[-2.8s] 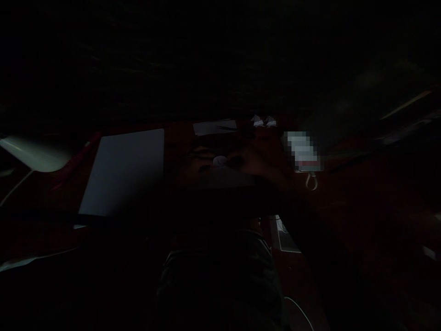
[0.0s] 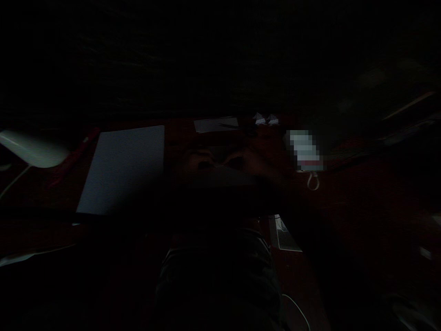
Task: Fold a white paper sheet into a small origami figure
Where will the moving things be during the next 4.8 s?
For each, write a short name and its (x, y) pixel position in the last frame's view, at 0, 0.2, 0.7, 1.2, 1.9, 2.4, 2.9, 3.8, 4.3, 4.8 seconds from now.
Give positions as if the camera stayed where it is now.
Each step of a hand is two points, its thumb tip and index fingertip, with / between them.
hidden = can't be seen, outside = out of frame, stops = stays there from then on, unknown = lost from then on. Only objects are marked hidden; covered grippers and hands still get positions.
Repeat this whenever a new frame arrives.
small folded white paper: (219, 165) (219, 165) (219, 164) (220, 166) (219, 164) (219, 165) (219, 164) (220, 159) (219, 157) (218, 155)
left hand: (216, 167)/(215, 168) (212, 167)/(215, 168) (209, 168)/(210, 170) (210, 167)/(219, 166) (210, 168)/(218, 165) (214, 161)/(217, 154) (216, 162)/(215, 158) (218, 155)/(217, 159) (221, 157)/(218, 159) (216, 152)/(213, 155)

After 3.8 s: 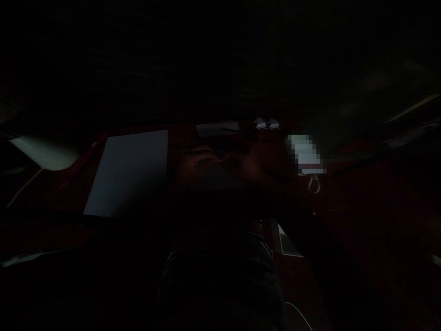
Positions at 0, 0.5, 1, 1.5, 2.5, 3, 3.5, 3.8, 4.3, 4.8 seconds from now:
small folded white paper: (221, 162) (220, 161) (220, 158) (219, 159) (218, 153) (220, 150) (224, 152) (224, 150) (222, 153) (221, 158)
left hand: (220, 159)/(219, 163) (222, 161)/(219, 162) (217, 156)/(215, 158) (220, 158)/(218, 160) (212, 152)/(209, 154) (213, 152)/(209, 156) (217, 156)/(210, 162) (211, 152)/(208, 158) (213, 155)/(209, 159) (220, 163)/(215, 162)
right hand: (220, 163)/(219, 162) (222, 161)/(220, 163) (222, 158)/(223, 161) (221, 162)/(219, 162) (224, 156)/(223, 157) (225, 154)/(228, 155) (225, 153)/(232, 156) (227, 151)/(233, 153) (223, 153)/(228, 155) (222, 161)/(225, 160)

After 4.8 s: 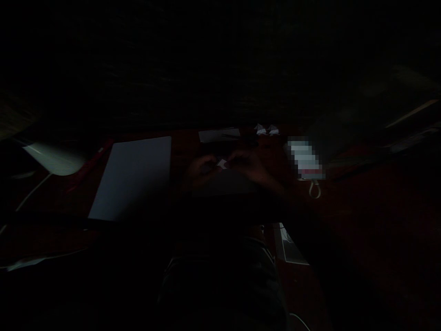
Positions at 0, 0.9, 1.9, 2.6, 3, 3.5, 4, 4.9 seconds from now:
left hand: (222, 168)/(217, 167) (220, 165)/(219, 164) (221, 166)/(217, 167) (220, 164)/(214, 168) (220, 166)/(219, 168) (220, 166)/(218, 169) (220, 164)/(217, 167) (215, 159)/(211, 163)

